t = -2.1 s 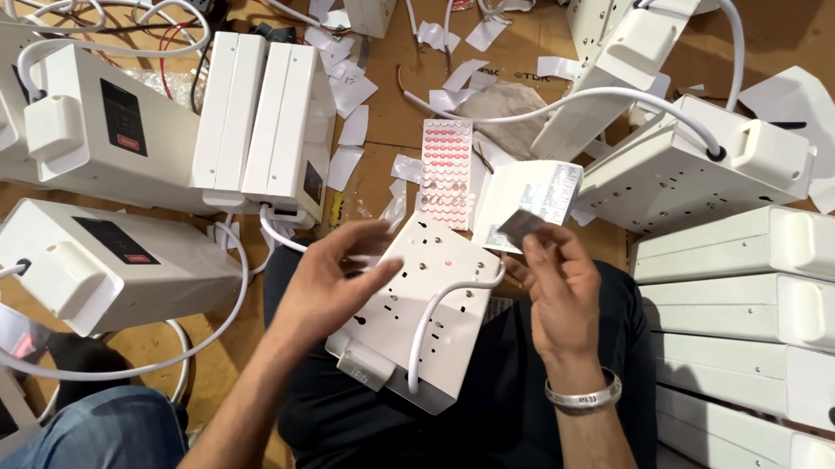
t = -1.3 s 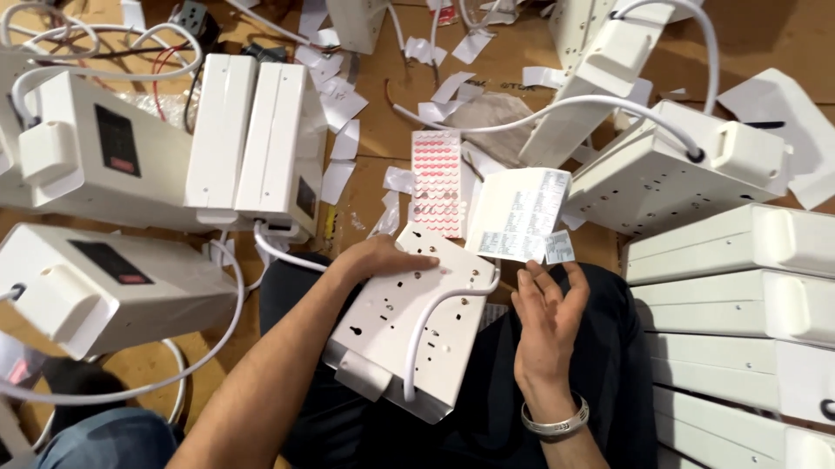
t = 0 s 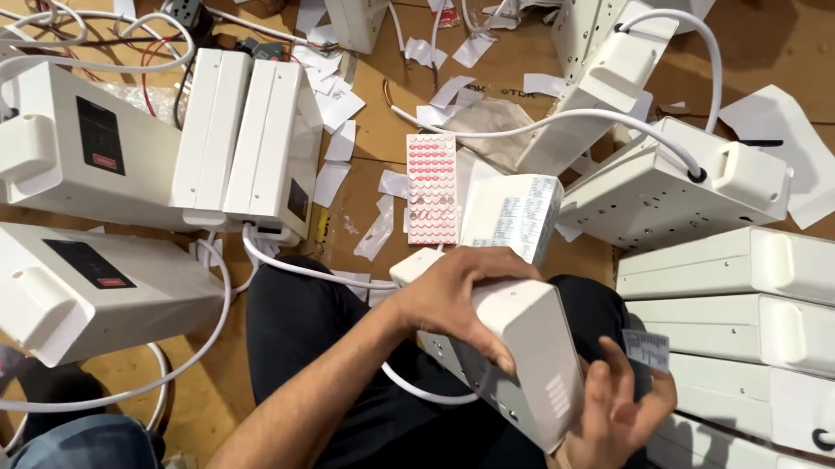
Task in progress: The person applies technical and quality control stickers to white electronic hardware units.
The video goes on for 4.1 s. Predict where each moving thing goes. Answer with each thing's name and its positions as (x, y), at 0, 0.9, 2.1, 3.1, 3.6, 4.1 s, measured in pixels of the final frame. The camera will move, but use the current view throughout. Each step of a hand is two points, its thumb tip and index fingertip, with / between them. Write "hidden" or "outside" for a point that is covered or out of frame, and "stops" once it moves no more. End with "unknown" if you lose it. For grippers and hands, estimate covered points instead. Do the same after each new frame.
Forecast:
white metal electronic unit with cable: (502, 345) (458, 352) (471, 284) (450, 206) (448, 213) (454, 228)
silver technical label sticker: (646, 350) hidden hidden (592, 65) (522, 85) (464, 101)
orange U-shaped alignment template: hidden hidden (485, 183) (487, 78) (470, 109) (445, 155)
left hand: (504, 370)/(538, 283) (464, 262)/(449, 259) (445, 191)/(447, 200) (442, 96)/(445, 101) (437, 105)/(443, 120) (400, 103)/(430, 103)
right hand: (598, 362)/(646, 353) (440, 393)/(548, 376) (454, 316)/(556, 271) (545, 114)/(601, 73) (492, 104)/(517, 48) (462, 157)/(485, 98)

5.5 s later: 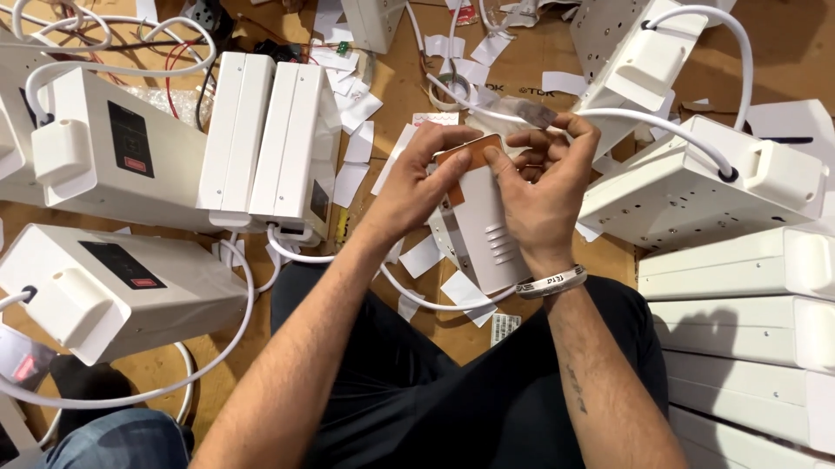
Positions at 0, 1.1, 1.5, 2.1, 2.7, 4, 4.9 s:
white metal electronic unit with cable: (480, 228) (486, 216) (497, 222) (497, 224) (490, 236) stops
silver technical label sticker: (532, 112) (533, 125) (554, 175) (542, 196) (493, 201) (493, 200) (500, 197)
orange U-shaped alignment template: (467, 156) (475, 153) (486, 158) (487, 161) (492, 169) stops
left hand: (465, 154)/(472, 134) (477, 152)/(474, 139) (487, 160)/(484, 144) (488, 162)/(485, 146) (491, 170)/(488, 154) stops
right hand: (489, 151)/(548, 121) (530, 145)/(547, 133) (573, 184)/(563, 179) (550, 201)/(561, 177) (509, 205)/(545, 186) (509, 203)/(547, 183) (512, 204)/(552, 184)

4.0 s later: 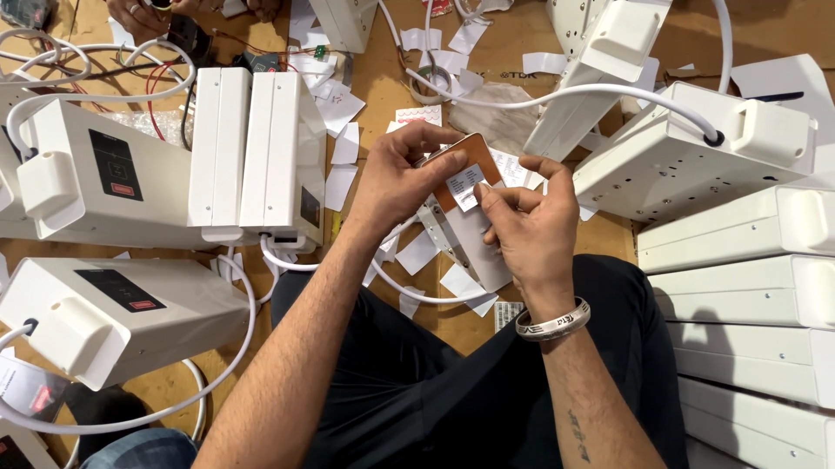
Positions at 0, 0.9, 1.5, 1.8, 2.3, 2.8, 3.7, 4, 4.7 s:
left hand: (462, 158)/(458, 143) (460, 158)/(457, 143) (460, 158)/(456, 139) (460, 158)/(457, 139) (460, 157)/(456, 140) (460, 157)/(457, 140) (461, 159)/(458, 141) (459, 158)/(456, 142) (458, 173)/(437, 165)
right hand: (482, 188)/(519, 164) (485, 189)/(525, 164) (483, 191)/(518, 167) (483, 191)/(516, 168) (480, 190)/(514, 166) (480, 189)/(514, 167) (480, 190)/(515, 169) (472, 183)/(506, 158) (452, 247)/(507, 199)

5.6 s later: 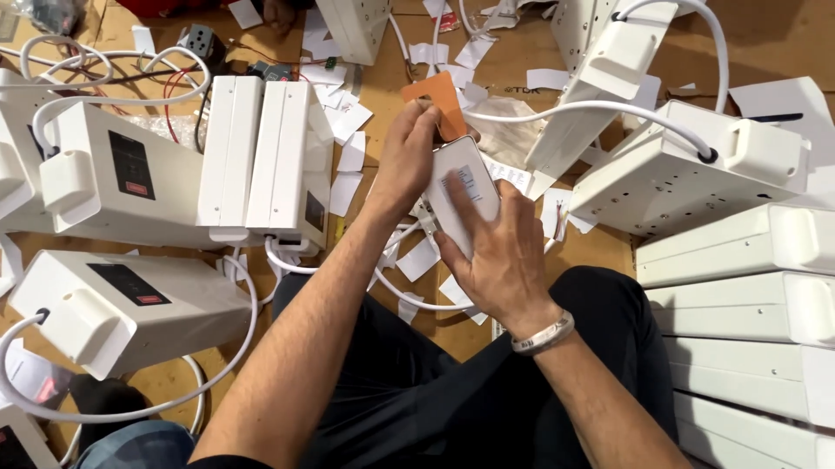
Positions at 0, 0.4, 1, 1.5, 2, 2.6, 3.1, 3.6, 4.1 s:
white metal electronic unit with cable: (462, 202) (455, 204) (457, 207) (456, 212) (474, 217) (417, 291) (420, 316) (403, 326) (533, 83)
silver technical label sticker: (463, 186) (450, 184) (457, 191) (453, 193) (493, 202) (393, 360) hidden hidden hidden
orange U-shaped alignment template: (436, 102) (426, 101) (439, 112) (417, 113) (424, 319) hidden hidden hidden (435, 339)
left hand: (431, 109)/(453, 113) (422, 105)/(440, 112) (431, 118)/(459, 125) (415, 123)/(433, 129) (414, 321)/(418, 323) (397, 268)/(390, 277) (396, 332)/(386, 237) (358, 335)/(436, 200) (459, 243)/(480, 228)
right hand: (436, 235)/(448, 173) (434, 247)/(453, 185) (430, 248)/(464, 171) (444, 263)/(464, 220) (479, 272)/(531, 228) (449, 382)/(441, 325) (496, 310)/(544, 246) unknown

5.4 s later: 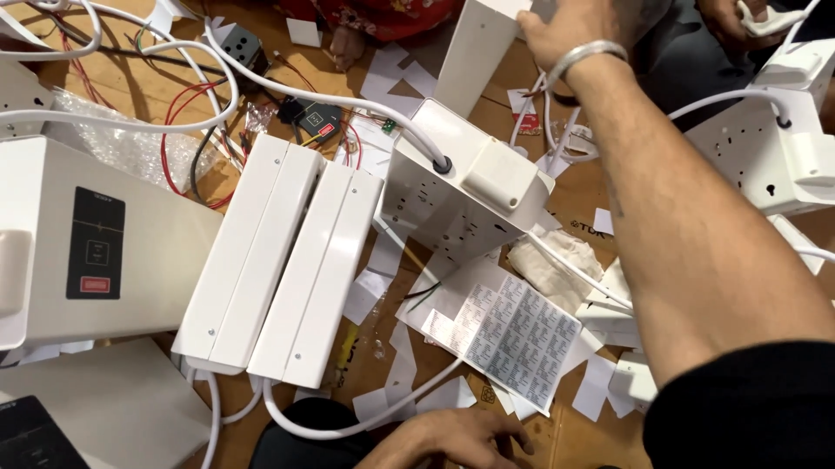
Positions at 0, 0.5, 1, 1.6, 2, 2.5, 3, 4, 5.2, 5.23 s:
white metal electronic unit with cable: (480, 50) (530, 114) stops
white metal electronic unit with cable: (459, 189) (433, 164) (538, 254) outside outside outside (574, 438) outside (510, 428) (509, 429)
sheet of round red QC stickers: (512, 274) (512, 274) (512, 274) (512, 274) (512, 274) (512, 274) (512, 274) (512, 274) (497, 225) (505, 228)
right hand: (524, 17)/(555, 15) (436, 193)/(479, 115) (601, 300)/(654, 260) outside outside outside outside outside/(606, 452) (521, 232)/(524, 224) (532, 233)/(534, 225)

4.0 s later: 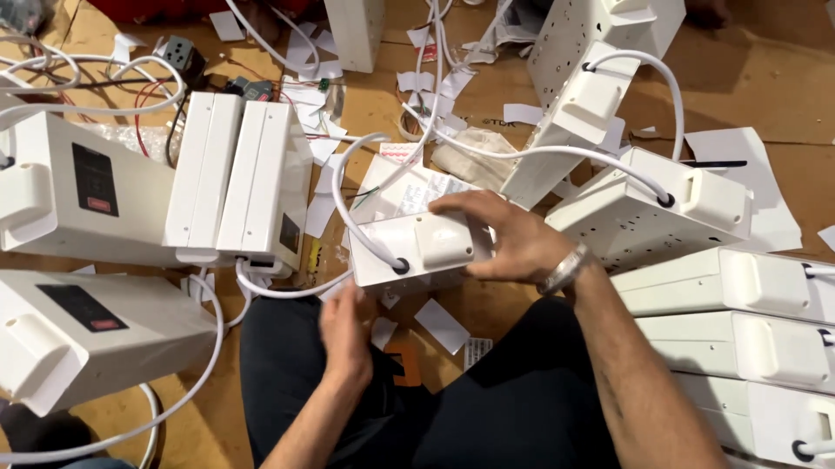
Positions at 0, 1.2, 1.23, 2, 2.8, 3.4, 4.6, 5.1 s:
white metal electronic unit with cable: (417, 250) (424, 254) (424, 254) (482, 241) (482, 241) (482, 241) (439, 229) (438, 226)
sheet of round red QC stickers: (399, 155) (418, 150) (423, 149) (479, 325) (462, 320) (468, 353) (455, 328) (455, 328)
small round QC sticker: hidden hidden hidden hidden (502, 270) (562, 236) (429, 269) (429, 268)
left hand: (347, 279)/(364, 279) (360, 220)/(359, 225) (358, 221)/(358, 226) (460, 267)/(452, 232) (482, 275)/(483, 251) (481, 294)/(476, 263) (458, 178)/(435, 126) (458, 182)/(435, 130)
right hand: (471, 269)/(437, 202) (434, 142)/(437, 137) (440, 139)/(443, 133) (526, 239)/(528, 218) (502, 273)/(509, 252) (554, 253)/(560, 240) (426, 268)/(439, 263) (428, 270)/(446, 271)

